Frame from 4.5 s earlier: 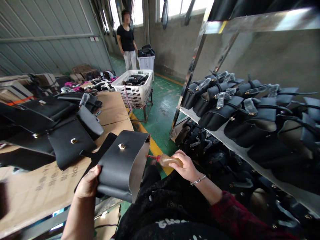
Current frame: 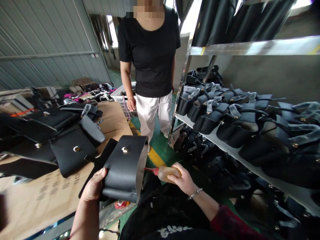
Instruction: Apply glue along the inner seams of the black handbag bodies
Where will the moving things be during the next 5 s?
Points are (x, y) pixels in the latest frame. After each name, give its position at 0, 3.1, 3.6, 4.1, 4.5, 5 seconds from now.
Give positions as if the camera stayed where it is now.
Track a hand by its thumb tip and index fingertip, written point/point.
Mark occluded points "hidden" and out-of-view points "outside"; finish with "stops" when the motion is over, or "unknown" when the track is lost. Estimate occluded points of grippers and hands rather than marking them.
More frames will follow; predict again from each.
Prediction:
black handbag body: (123, 168) (116, 162) (114, 166) (116, 173) stops
glue bottle with red nozzle: (167, 173) (170, 164) (163, 157) (167, 173) (164, 176) (164, 172)
left hand: (109, 168)/(112, 169) (103, 183)/(102, 176) (96, 180)/(102, 177) (98, 189)/(102, 184) stops
right hand: (169, 175)/(171, 172) (172, 167)/(174, 160) (165, 159)/(167, 152) (169, 174)/(171, 171) (165, 178)/(166, 173) (165, 174)/(167, 170)

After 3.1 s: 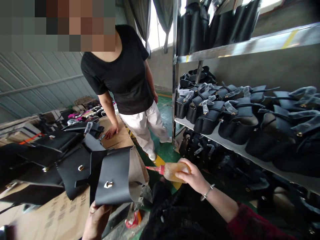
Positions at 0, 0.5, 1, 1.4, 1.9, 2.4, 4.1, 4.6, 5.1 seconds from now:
black handbag body: (119, 177) (117, 182) (121, 188) (120, 188) (120, 188) (120, 187) hidden (115, 162) (127, 177)
glue bottle with red nozzle: (174, 171) (165, 165) (172, 182) (169, 185) (169, 181) (170, 186) hidden hidden (190, 181)
left hand: (108, 201)/(107, 194) (100, 199)/(107, 194) (104, 208)/(107, 203) stops
right hand: (176, 175)/(177, 167) (166, 167)/(169, 159) (174, 183)/(176, 179) (171, 187)/(171, 182) (170, 183)/(172, 178) (173, 189)/(173, 183) unknown

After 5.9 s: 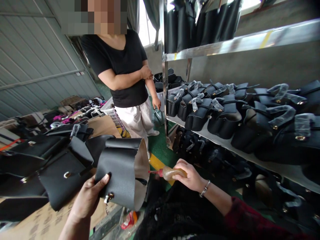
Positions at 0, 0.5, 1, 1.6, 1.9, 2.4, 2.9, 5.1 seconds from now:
black handbag body: (122, 172) (122, 173) (123, 173) (124, 177) (124, 179) (125, 178) (124, 176) hidden
glue bottle with red nozzle: (172, 173) (174, 177) (172, 182) (173, 181) (170, 174) (173, 184) (172, 179) hidden
left hand: (110, 175)/(113, 172) (112, 176)/(114, 174) (114, 178)/(115, 178) (116, 182)/(117, 183) stops
right hand: (174, 175)/(174, 172) (176, 178)/(177, 175) (174, 184)/(176, 179) (174, 182)/(176, 177) (171, 177)/(173, 171) (173, 186)/(176, 181) (174, 181)/(175, 177) unknown

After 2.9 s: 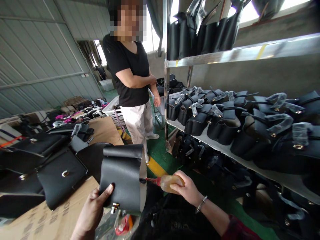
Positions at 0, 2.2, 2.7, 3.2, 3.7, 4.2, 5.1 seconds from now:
black handbag body: (122, 177) hidden hidden (118, 177) (119, 177) (120, 180) (119, 184)
glue bottle with red nozzle: (170, 183) hidden (172, 182) (170, 182) (169, 184) (171, 186) (169, 190)

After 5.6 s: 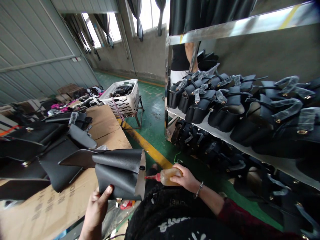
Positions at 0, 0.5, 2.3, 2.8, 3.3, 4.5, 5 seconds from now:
black handbag body: (119, 174) (115, 174) hidden (113, 183) stops
glue bottle with red nozzle: (169, 177) (175, 182) (176, 167) (163, 160) (163, 165) (165, 187) (164, 169)
right hand: (171, 179)/(172, 174) (177, 181)/(174, 175) (177, 169)/(178, 162) (163, 161)/(165, 157) (163, 168)/(165, 162) (166, 189)/(167, 181) (165, 171)/(167, 167)

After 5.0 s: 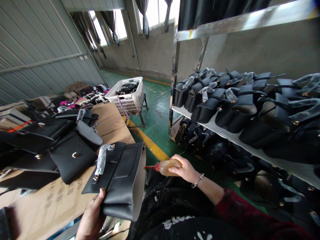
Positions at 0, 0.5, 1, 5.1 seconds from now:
black handbag body: (120, 180) (121, 179) (122, 179) (119, 165)
glue bottle with red nozzle: (169, 167) (173, 193) (172, 192) (171, 177)
left hand: (106, 187)/(110, 190) (107, 186)/(111, 191) (109, 188)/(112, 190) (104, 183)/(103, 182)
right hand: (170, 170)/(172, 166) (174, 196)/(175, 188) (173, 193)/(173, 186) (172, 180)/(173, 173)

